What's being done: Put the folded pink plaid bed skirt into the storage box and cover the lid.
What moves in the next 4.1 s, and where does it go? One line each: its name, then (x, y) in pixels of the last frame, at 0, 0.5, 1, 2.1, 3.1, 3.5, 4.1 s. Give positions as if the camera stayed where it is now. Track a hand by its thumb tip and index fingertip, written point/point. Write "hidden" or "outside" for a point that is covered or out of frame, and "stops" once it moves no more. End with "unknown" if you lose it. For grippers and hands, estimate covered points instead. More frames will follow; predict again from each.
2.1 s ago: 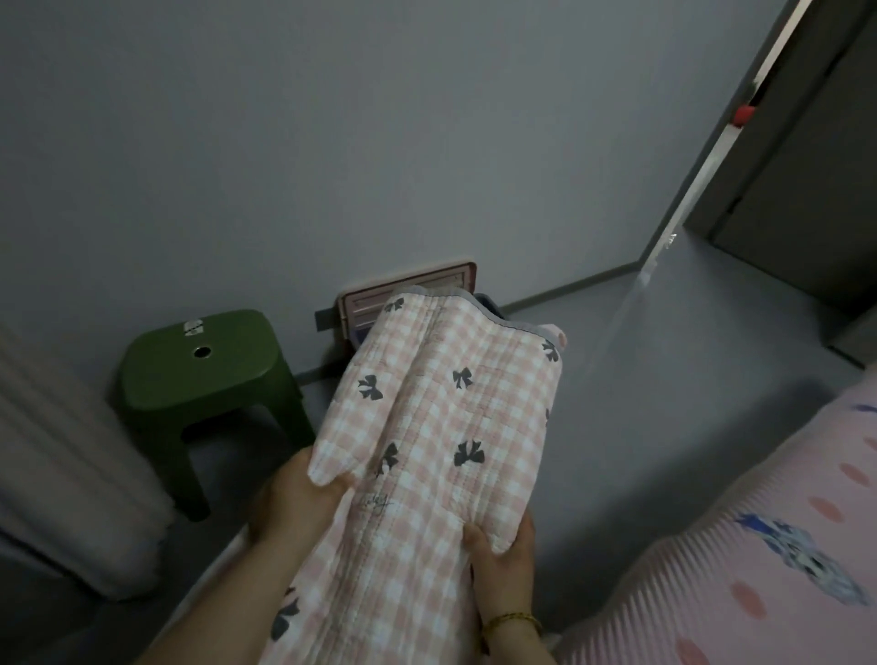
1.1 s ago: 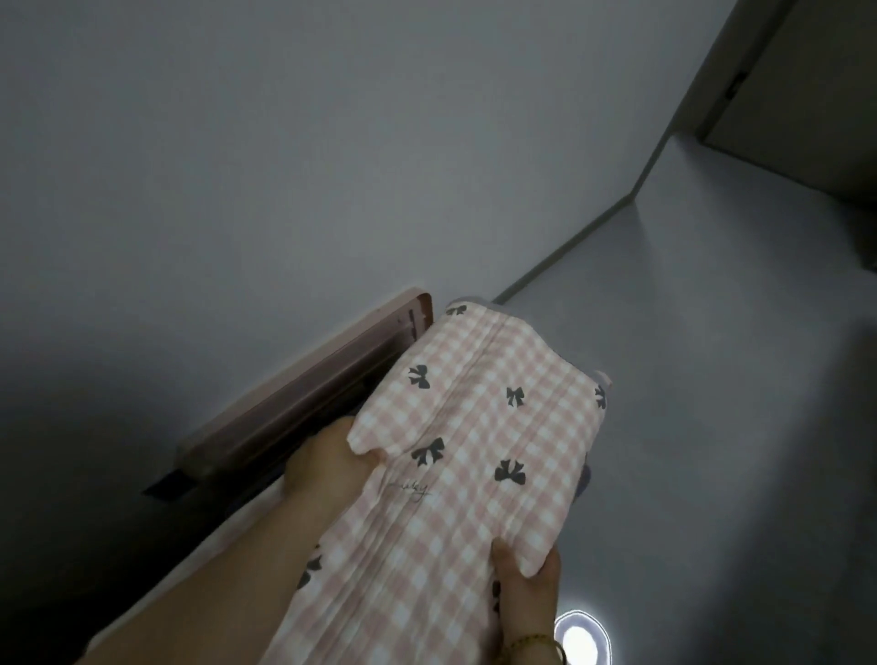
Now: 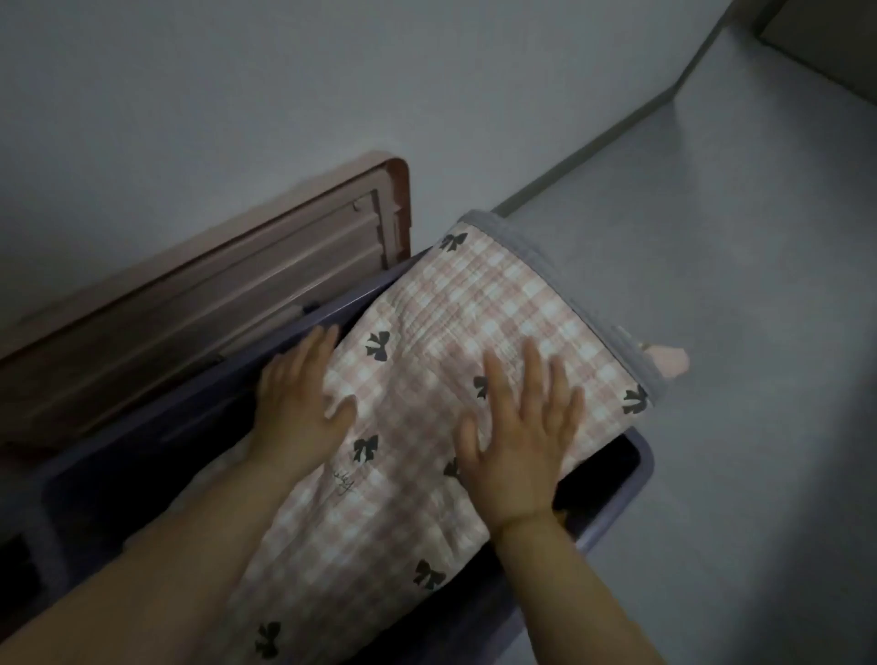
pink storage box lid: (212, 313) (212, 313) (212, 313) (212, 313) (208, 337) (201, 328) (266, 402)
left hand: (368, 386)/(330, 318) (387, 447)/(363, 383) (378, 444)/(360, 384) (212, 414)/(198, 376) (94, 374)/(4, 301) (81, 345)/(40, 286) (212, 561)/(187, 420)
right hand: (465, 404)/(495, 344) (423, 395)/(450, 373) (406, 388)/(425, 370) (306, 289)/(303, 262) (260, 265)/(250, 237) (274, 247)/(271, 213) (352, 470)/(365, 371)

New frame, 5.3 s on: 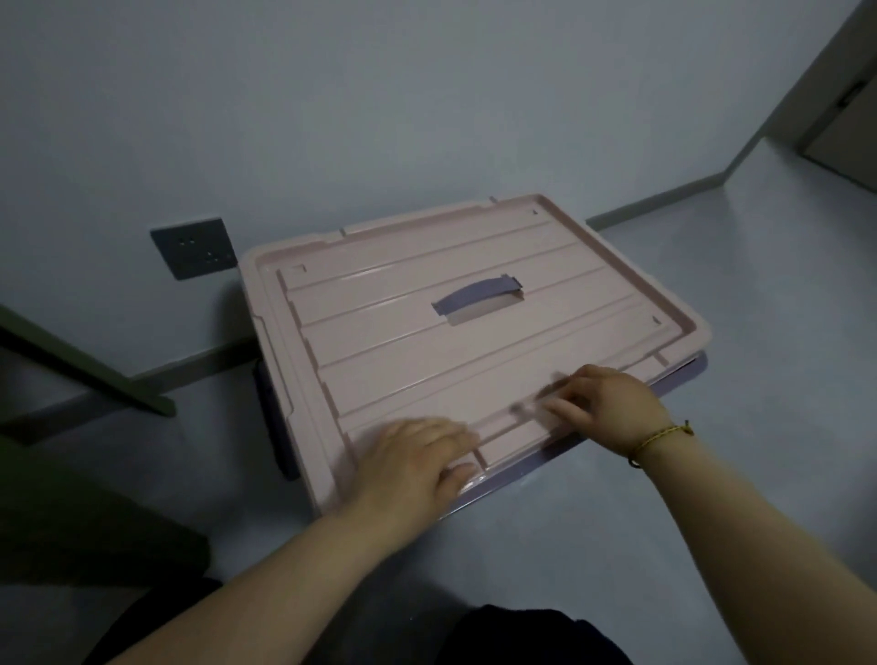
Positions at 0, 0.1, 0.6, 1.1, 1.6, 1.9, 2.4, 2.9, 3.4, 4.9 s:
purple box latch: (275, 422) (275, 422) (275, 422) (275, 422) (198, 370) (208, 348) (209, 312) hidden hidden hidden
left hand: (473, 469)/(469, 458) (422, 423)/(403, 389) (392, 423)/(346, 371) (333, 410)/(275, 360) (295, 384)/(258, 381) (315, 387)/(271, 366) (308, 365)/(249, 322) (583, 308)/(574, 263) (592, 311)/(552, 319) (615, 306)/(575, 284)
right hand: (529, 398)/(545, 393) (527, 378)/(545, 391) (554, 399)/(569, 425) (368, 353)/(384, 320) (324, 372)/(336, 321) (324, 372)/(336, 320) (326, 371)/(332, 319) (610, 294)/(617, 257) (635, 271)/(638, 312) (617, 266)/(621, 246)

